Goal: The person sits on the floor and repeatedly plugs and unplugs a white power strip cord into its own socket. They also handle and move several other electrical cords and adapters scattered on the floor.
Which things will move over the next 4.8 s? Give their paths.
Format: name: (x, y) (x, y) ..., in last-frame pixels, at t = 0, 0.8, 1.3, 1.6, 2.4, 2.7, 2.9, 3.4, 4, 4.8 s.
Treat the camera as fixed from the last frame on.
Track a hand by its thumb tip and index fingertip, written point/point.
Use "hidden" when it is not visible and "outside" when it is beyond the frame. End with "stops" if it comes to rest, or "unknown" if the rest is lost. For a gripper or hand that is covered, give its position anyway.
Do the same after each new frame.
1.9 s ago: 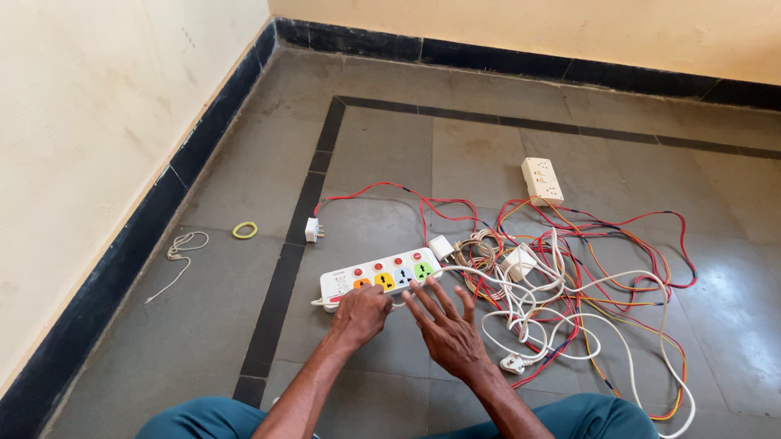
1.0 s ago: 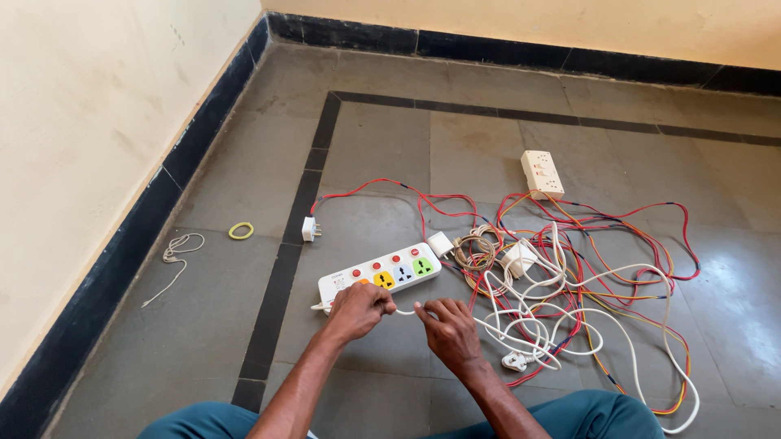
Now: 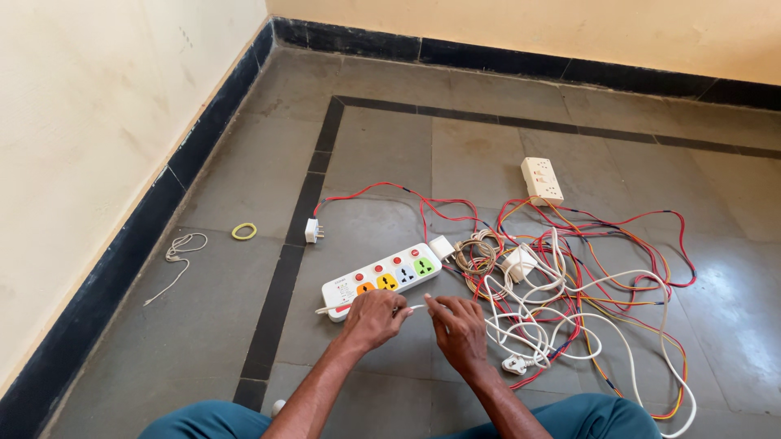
left hand: (412, 312)/(402, 313) (401, 297)/(397, 300) (415, 312)/(407, 315) (412, 316)/(403, 318) (408, 328)/(408, 318) (391, 305)/(385, 305) (366, 300)/(370, 302) (361, 281)/(358, 280) (361, 287)/(369, 281) (362, 262)/(360, 265)
right hand: (434, 313)/(427, 296) (442, 304)/(443, 301) (432, 310)/(436, 305) (431, 311)/(436, 307) (431, 313)/(435, 309) (443, 302)/(445, 299) (453, 297)/(455, 292) (478, 291)/(486, 289) (452, 307)/(441, 282) (448, 305)/(445, 284)

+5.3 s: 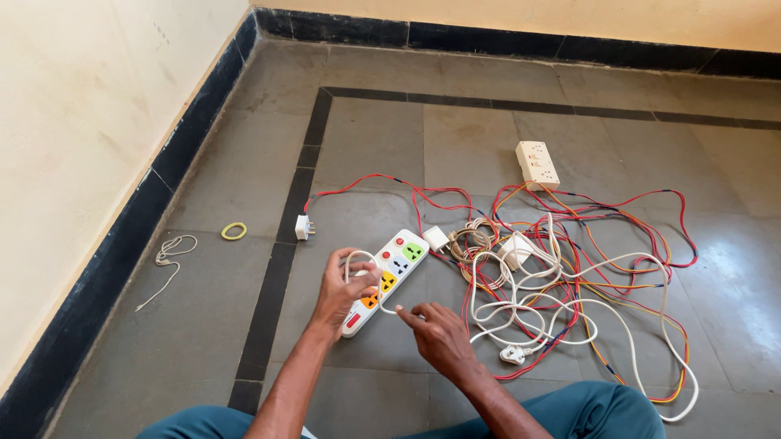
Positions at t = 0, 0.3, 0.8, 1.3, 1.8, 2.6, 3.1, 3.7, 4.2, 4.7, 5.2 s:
white power strip with coloured sockets and white cord: (382, 279) (381, 278) (384, 279) (388, 272) (360, 257) (333, 257) (333, 257) (333, 257) (333, 257) (331, 252) (334, 249)
small white charger with coiled brownish cable: (434, 238) (434, 238) (434, 238) (434, 238) (434, 238) (434, 238) (401, 229) stops
left hand: (378, 272)/(357, 253) (385, 287)/(357, 241) (370, 264)/(343, 248) (378, 312)/(354, 256) (356, 293)/(328, 251) (414, 354)/(426, 304) (350, 309)/(362, 282) (404, 335)/(412, 287) (402, 330)/(399, 298) (400, 304)/(394, 291) (402, 301)/(396, 293)
right hand: (418, 324)/(397, 307) (412, 325)/(395, 309) (425, 320)/(426, 310) (440, 312)/(440, 300) (473, 296)/(503, 267) (496, 283)/(518, 256) (418, 338)/(413, 302) (507, 312)/(518, 273) (494, 295)/(505, 281) (501, 282)/(496, 261) (443, 304)/(444, 265)

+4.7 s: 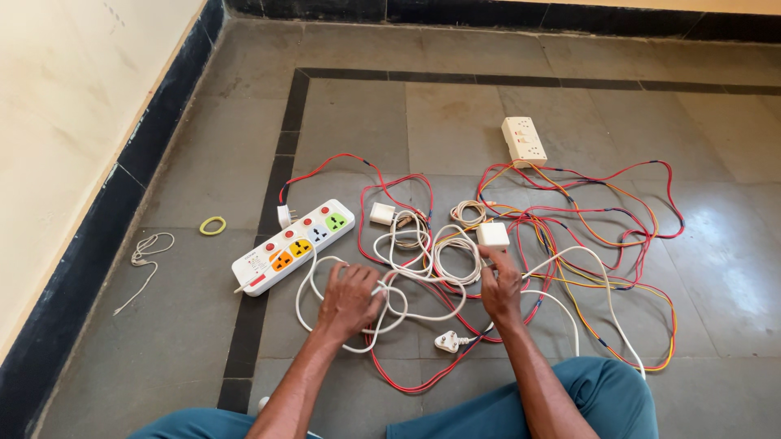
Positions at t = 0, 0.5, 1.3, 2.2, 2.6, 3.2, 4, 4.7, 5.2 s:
white power strip with coloured sockets and white cord: (293, 248) (293, 246) (288, 250) (290, 242) (289, 243) (278, 246) (285, 241) (273, 237) (247, 248)
left hand: (384, 292)/(377, 280) (385, 290)/(378, 281) (387, 290)/(386, 279) (237, 231)/(242, 231) (246, 245)/(236, 232) (396, 298)/(401, 269) (320, 246)/(319, 262) (330, 244)/(321, 258) (220, 237)/(233, 243)
right hand: (485, 266)/(479, 244) (426, 290)/(426, 251) (418, 293)/(406, 279) (484, 258)/(489, 256) (482, 256)/(488, 250) (432, 285)/(412, 274) (469, 287)/(466, 265) (412, 316)/(421, 311) (436, 278)/(429, 266)

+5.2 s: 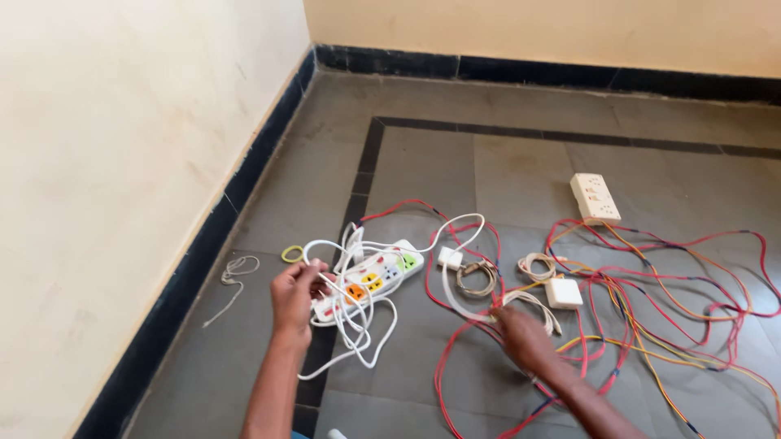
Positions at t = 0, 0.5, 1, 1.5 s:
left hand: (314, 263)/(323, 269) (309, 260)/(312, 261) (376, 289)/(369, 250) (362, 315)/(368, 275)
right hand: (501, 324)/(495, 310) (425, 251)/(424, 243) (383, 327)/(376, 299) (482, 388)/(469, 372)

